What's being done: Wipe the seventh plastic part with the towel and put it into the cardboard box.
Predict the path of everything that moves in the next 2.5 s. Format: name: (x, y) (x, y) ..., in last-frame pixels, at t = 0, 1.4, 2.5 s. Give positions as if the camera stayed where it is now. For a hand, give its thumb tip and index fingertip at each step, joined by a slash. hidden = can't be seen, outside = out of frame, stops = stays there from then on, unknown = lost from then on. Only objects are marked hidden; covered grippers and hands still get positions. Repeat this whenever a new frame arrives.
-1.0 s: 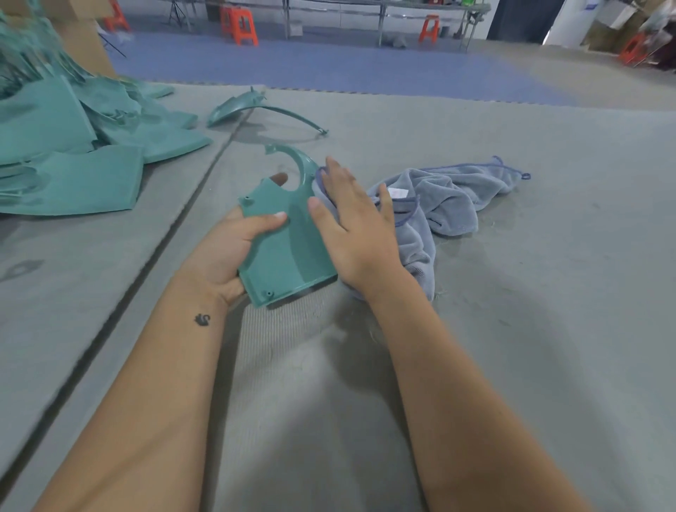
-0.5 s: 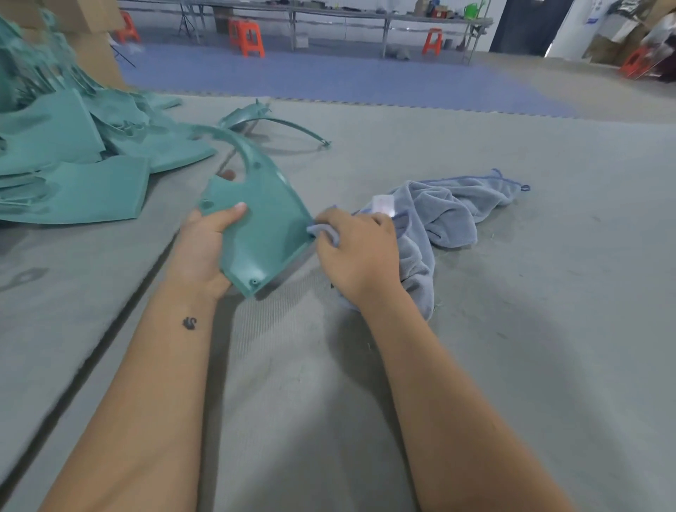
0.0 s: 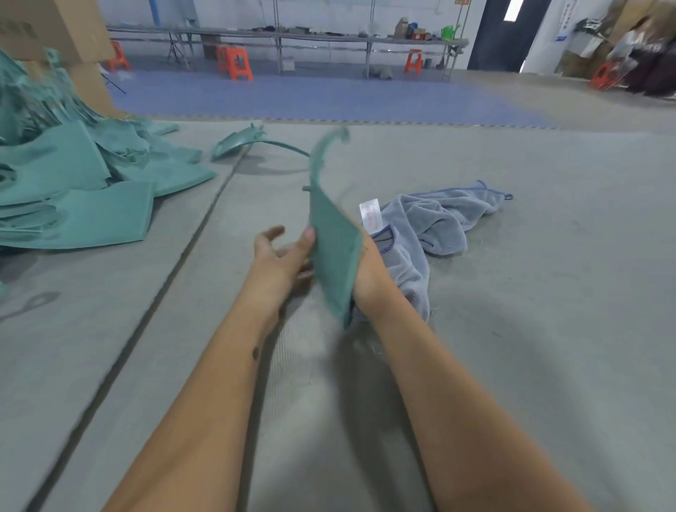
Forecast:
teal plastic part with curved arm: (335, 248) (391, 172) outside
left hand: (313, 225)/(307, 226) (356, 219)/(350, 200) outside
right hand: (322, 223)/(312, 213) (406, 211)/(407, 197) outside

